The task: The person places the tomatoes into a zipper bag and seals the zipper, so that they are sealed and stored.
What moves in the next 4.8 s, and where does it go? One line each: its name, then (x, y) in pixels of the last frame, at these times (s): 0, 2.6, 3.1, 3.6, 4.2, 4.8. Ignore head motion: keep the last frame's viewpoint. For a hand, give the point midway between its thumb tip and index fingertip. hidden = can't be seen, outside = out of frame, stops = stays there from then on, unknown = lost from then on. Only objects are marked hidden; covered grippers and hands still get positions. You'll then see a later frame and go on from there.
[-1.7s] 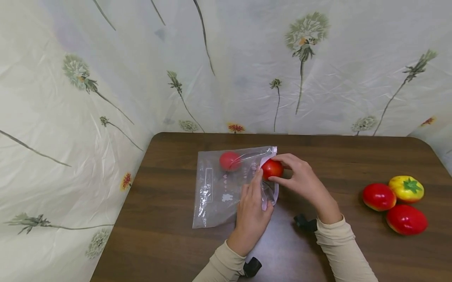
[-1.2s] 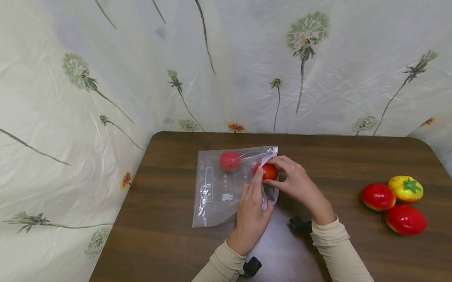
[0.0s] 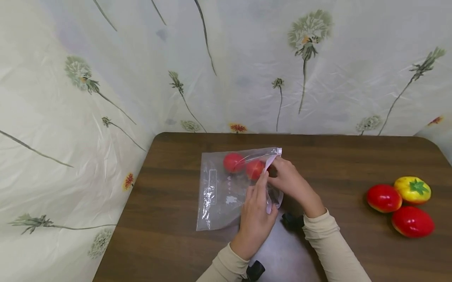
red tomato: (256, 170) (233, 165) stops
right hand: (268, 168) (257, 173) (257, 175) unknown

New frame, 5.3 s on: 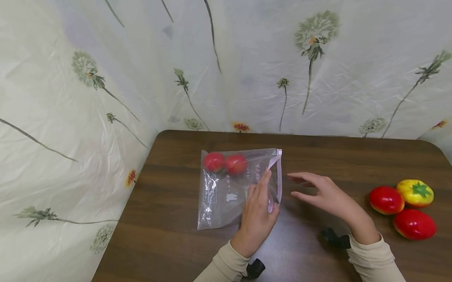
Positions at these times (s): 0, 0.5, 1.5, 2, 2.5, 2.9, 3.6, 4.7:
red tomato: (386, 200) (386, 200) (386, 200) (387, 200) (385, 200) (384, 200) (375, 196) (350, 193)
right hand: (297, 184) (318, 185) (370, 185) (387, 192) (385, 196) (384, 195) (374, 192) (352, 190)

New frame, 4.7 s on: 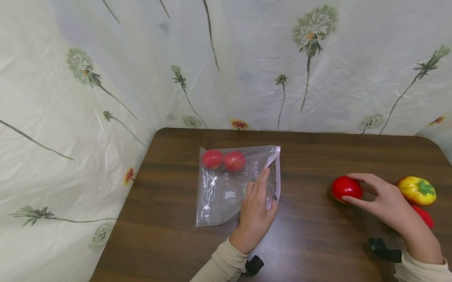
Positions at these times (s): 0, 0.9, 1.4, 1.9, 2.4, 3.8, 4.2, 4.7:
red tomato: (347, 190) (344, 189) (343, 189) (340, 189) (330, 189) (297, 172) (291, 174) (279, 171)
right hand: (350, 187) (347, 186) (347, 186) (344, 186) (334, 186) (303, 171) (298, 172) (286, 169)

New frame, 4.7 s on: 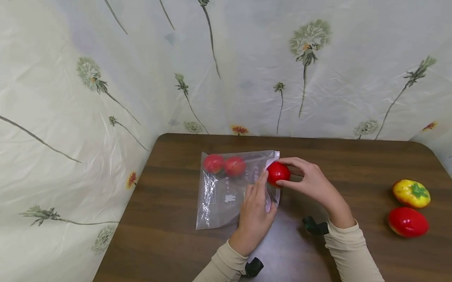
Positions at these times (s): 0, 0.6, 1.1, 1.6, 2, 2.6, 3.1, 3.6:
red tomato: (278, 174) (274, 171) (267, 176) (265, 176) (265, 177) (261, 177) (257, 176) (257, 177)
right hand: (284, 172) (282, 169) (276, 174) (273, 176) (274, 177) (269, 175) stops

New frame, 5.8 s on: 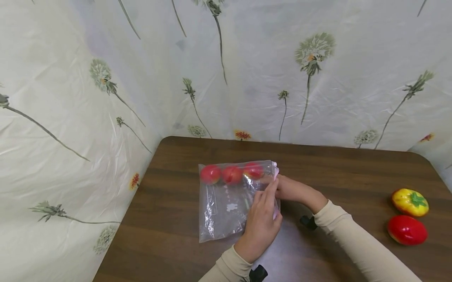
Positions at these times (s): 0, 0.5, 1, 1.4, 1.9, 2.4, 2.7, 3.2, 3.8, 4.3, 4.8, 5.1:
red tomato: (408, 230) (408, 230) (408, 230) (408, 230) (408, 230) (408, 230) (408, 230) (408, 230) (408, 230) (408, 230) (398, 225) (391, 221)

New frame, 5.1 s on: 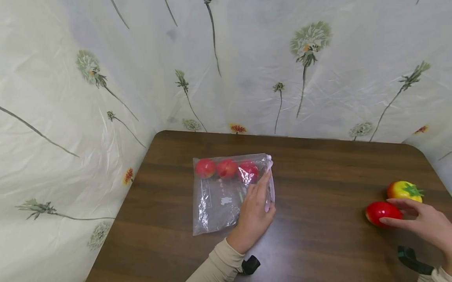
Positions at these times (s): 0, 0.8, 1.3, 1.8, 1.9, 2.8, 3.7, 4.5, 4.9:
red tomato: (383, 214) (371, 207) (346, 195) (316, 189) (311, 188) (276, 175) (267, 179) (260, 181) (250, 183)
right hand: (389, 206) (376, 200) (352, 191) (324, 185) (319, 184) (284, 173) (280, 177) (277, 179) (272, 180)

